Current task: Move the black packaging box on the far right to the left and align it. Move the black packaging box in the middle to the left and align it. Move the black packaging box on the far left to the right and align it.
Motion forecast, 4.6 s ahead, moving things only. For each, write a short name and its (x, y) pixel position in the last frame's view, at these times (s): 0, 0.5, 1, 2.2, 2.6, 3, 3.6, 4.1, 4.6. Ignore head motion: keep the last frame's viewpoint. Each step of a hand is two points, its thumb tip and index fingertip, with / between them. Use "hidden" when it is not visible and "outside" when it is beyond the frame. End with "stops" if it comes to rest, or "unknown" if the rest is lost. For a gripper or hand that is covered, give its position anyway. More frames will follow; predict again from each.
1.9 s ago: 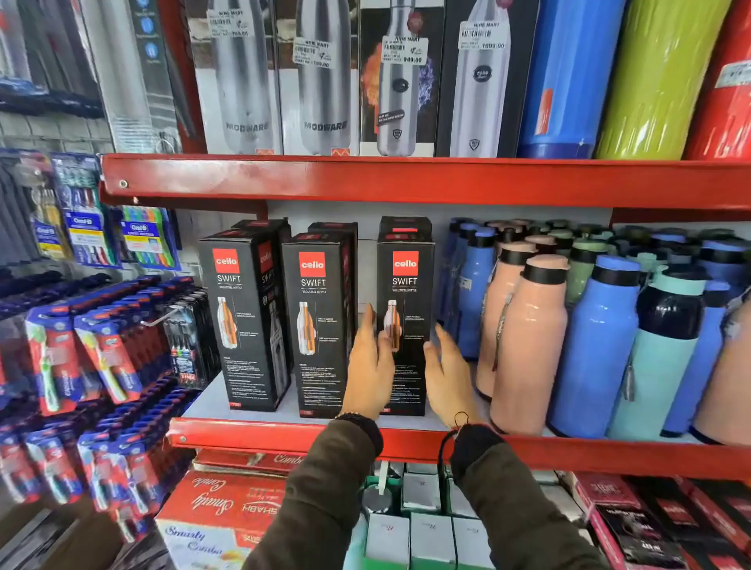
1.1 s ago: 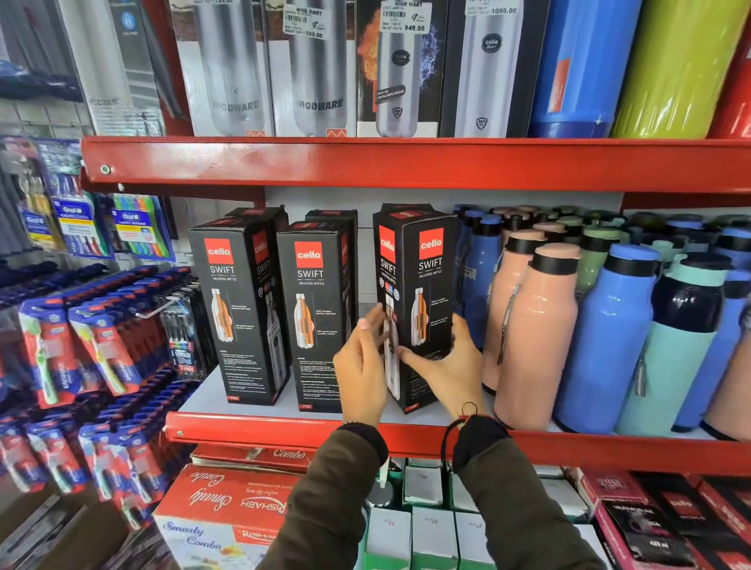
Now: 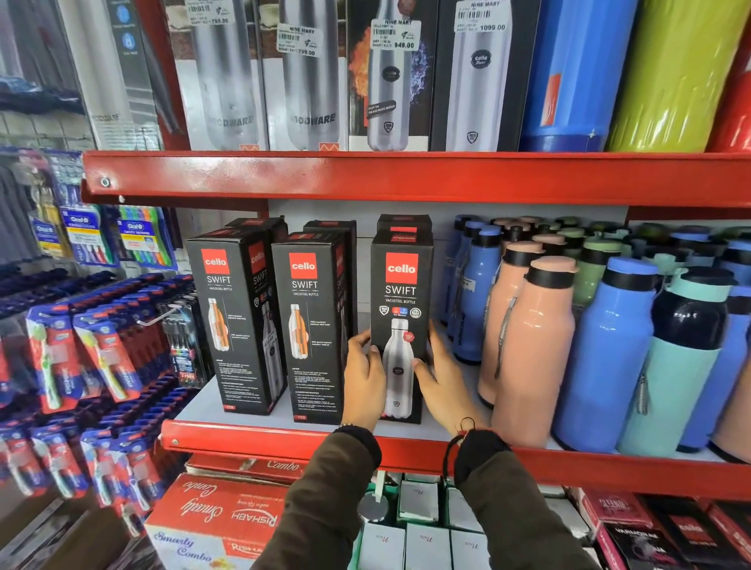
black Cello Swift bottle box: (313, 329) (313, 329) (313, 329) (324, 315) (310, 312) (318, 322) stops
left hand: (370, 349)/(373, 333) (377, 351)/(375, 334) (326, 334)/(322, 307) (269, 341)/(282, 324) (274, 342)/(284, 335) (284, 352)/(288, 341) (270, 352)/(272, 335) (207, 343)/(202, 324) (159, 338)/(199, 327)
right hand: (417, 363)/(424, 316) (420, 362)/(428, 326) (379, 345)/(380, 326) (291, 360)/(339, 329) (306, 361)/(343, 317) (326, 367)/(342, 329) (324, 358)/(327, 341) (253, 362)/(266, 338) (209, 371)/(242, 345)

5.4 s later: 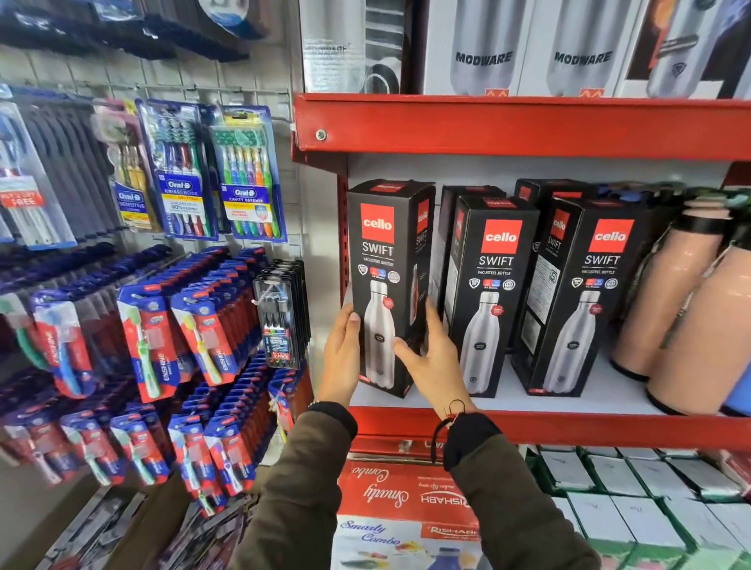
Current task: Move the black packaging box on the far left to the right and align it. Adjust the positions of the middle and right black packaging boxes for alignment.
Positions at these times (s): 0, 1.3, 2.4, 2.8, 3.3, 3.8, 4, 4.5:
black Cello Swift bottle box: (578, 299) (578, 299) (578, 299) (578, 299) (578, 299) (578, 299) (578, 299) (562, 297)
black Cello Swift bottle box: (486, 296) (486, 296) (484, 293) (481, 300) (493, 303) (498, 306) stops
black Cello Swift bottle box: (388, 288) (396, 301) (390, 303) stops
left hand: (356, 316)/(363, 302) (365, 345)/(368, 334) (468, 326)/(440, 305) (463, 328)/(452, 323) (472, 344)/(459, 338) (527, 359)/(506, 325) (579, 352)/(569, 313) (547, 338)/(534, 325)
right hand: (395, 340)/(425, 295) (422, 351)/(424, 330) (503, 341)/(507, 320) (505, 344)/(505, 329) (516, 360)/(512, 340) (588, 355)/(588, 331) (609, 345)/(617, 322) (588, 346)/(583, 332)

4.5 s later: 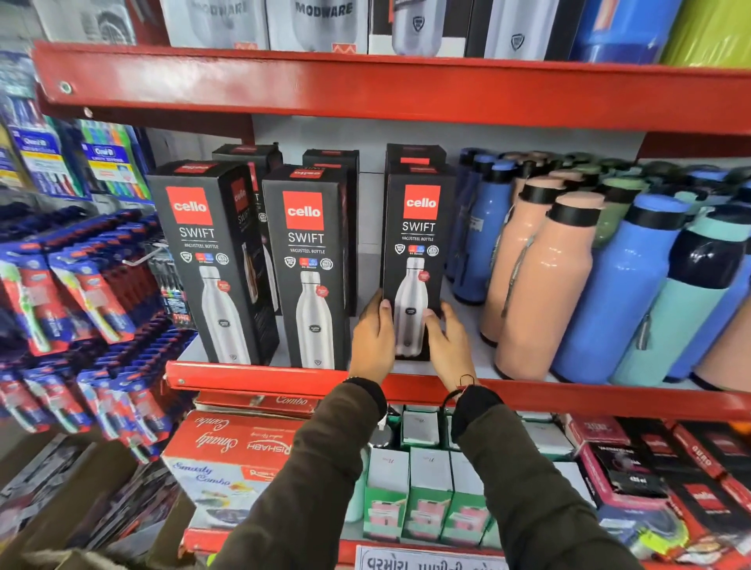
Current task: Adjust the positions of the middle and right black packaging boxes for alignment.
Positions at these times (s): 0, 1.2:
left hand: (383, 303)/(384, 291) (383, 328)/(375, 310)
right hand: (428, 312)/(434, 300) (434, 335)/(434, 324)

